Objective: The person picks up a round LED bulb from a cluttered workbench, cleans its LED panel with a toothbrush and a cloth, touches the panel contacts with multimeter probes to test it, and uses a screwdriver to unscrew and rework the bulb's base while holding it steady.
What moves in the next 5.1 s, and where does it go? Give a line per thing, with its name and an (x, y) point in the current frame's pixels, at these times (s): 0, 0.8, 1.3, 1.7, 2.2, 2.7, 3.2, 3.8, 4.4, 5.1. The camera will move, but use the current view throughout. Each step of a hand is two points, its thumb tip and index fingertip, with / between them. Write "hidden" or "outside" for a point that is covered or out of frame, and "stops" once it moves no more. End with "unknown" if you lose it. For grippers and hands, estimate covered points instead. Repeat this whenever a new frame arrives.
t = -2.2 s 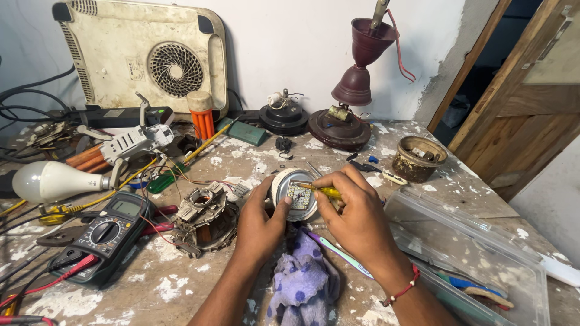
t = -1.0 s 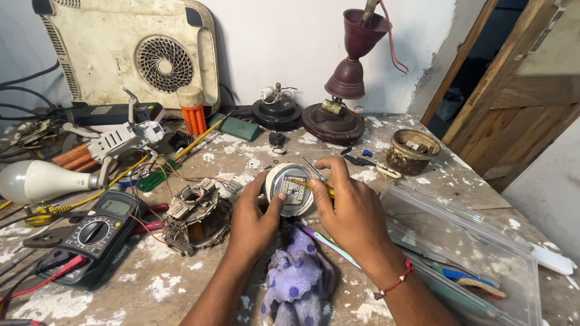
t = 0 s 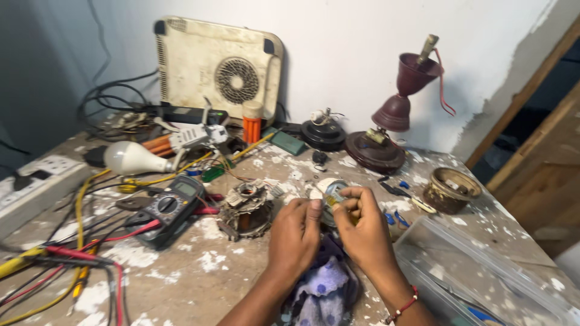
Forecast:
amber tester screwdriver: (332, 202) (310, 207) (317, 212) (314, 212) (315, 215) (313, 215) (253, 230) (212, 248) (201, 250) (177, 253)
left hand: (317, 204)/(316, 209) (335, 209)/(306, 196) (335, 216)/(316, 201) (331, 216)/(311, 201) (331, 217)/(313, 200) (329, 218)/(310, 201) (257, 242)/(242, 238) (204, 280)/(192, 242) (193, 277)/(188, 244) (174, 273)/(171, 241)
right hand: (337, 208)/(340, 196) (345, 192)/(347, 188) (348, 195)/(351, 197) (343, 199)/(346, 201) (345, 201)/(350, 201) (341, 207)/(341, 209) (312, 237)/(315, 237) (263, 281)/(266, 270) (257, 281)/(255, 268) (247, 271)/(246, 252)

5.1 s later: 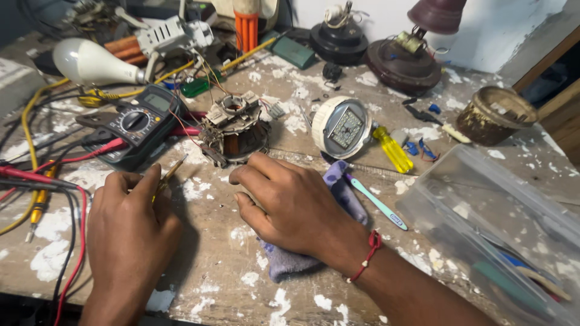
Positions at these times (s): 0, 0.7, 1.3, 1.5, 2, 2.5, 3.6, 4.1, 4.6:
round white LED bulb: (342, 128) (342, 128) (339, 125) (340, 123) (337, 129) (329, 129) (312, 126) (316, 136) (308, 132)
amber tester screwdriver: (166, 179) (283, 143) (376, 113) (365, 111) (370, 115) (363, 116) (344, 122) (450, 148) (568, 261)
flat white remote-like device: hidden hidden hidden hidden hidden outside outside outside (561, 246)
left hand: (163, 199)/(157, 166) (286, 160)/(275, 145) (343, 149)/(313, 114) (334, 148)/(317, 135) (321, 147)/(306, 134) (313, 138)/(301, 134) (299, 128)/(287, 118) (303, 135)/(286, 118) (296, 132)/(279, 115)
right hand: (239, 201)/(238, 181) (294, 119)/(289, 131) (358, 108)/(363, 102) (357, 124)/(365, 110) (362, 125)/(368, 123) (356, 121)/(362, 122) (340, 132)/(346, 125) (438, 133)/(447, 127) (564, 263)/(572, 236)

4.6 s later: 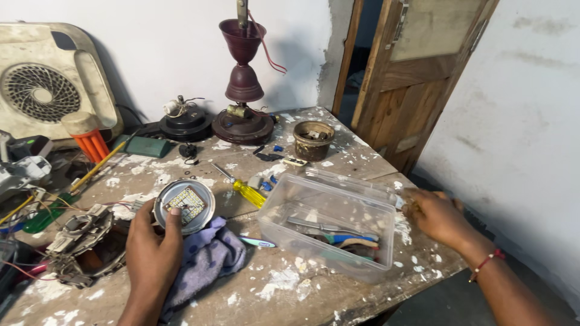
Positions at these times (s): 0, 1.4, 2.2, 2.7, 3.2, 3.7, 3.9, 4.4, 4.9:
amber tester screwdriver: (412, 208) (261, 182) (250, 192) (251, 196) (244, 198) (247, 197) (251, 193) stops
flat white remote-like device: (401, 201) (233, 184) (245, 202) stops
left hand: (175, 209)/(155, 201) (181, 215)/(158, 211) stops
right hand: (411, 211)/(406, 190) (260, 190)/(248, 170) (263, 194)/(238, 189) (267, 194)/(234, 195) (260, 193)/(228, 193) (261, 196)/(229, 194) (265, 194)/(238, 194) (268, 193)/(239, 196) (265, 195)/(235, 192)

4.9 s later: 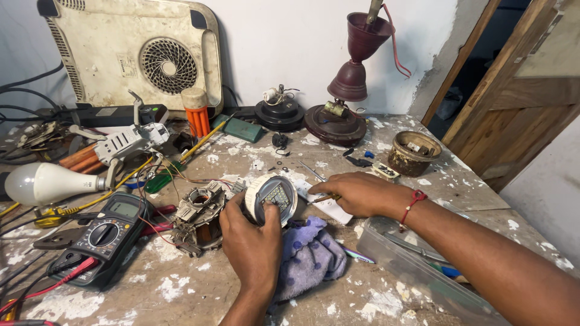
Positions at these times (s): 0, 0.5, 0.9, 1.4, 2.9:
round white LED bulb: (271, 200) (271, 199) (272, 199) (278, 191) (280, 200)
amber tester screwdriver: (329, 197) (328, 191) (327, 189) (321, 177) (319, 213)
left hand: (267, 204)/(242, 196) (267, 203)/(242, 195) (267, 204)/(241, 195) (267, 194)/(252, 185) (269, 200)/(253, 187)
right hand: (345, 200)/(312, 191) (342, 198)/(312, 188) (337, 194)/(312, 179) (306, 184)/(309, 162) (303, 212)/(311, 198)

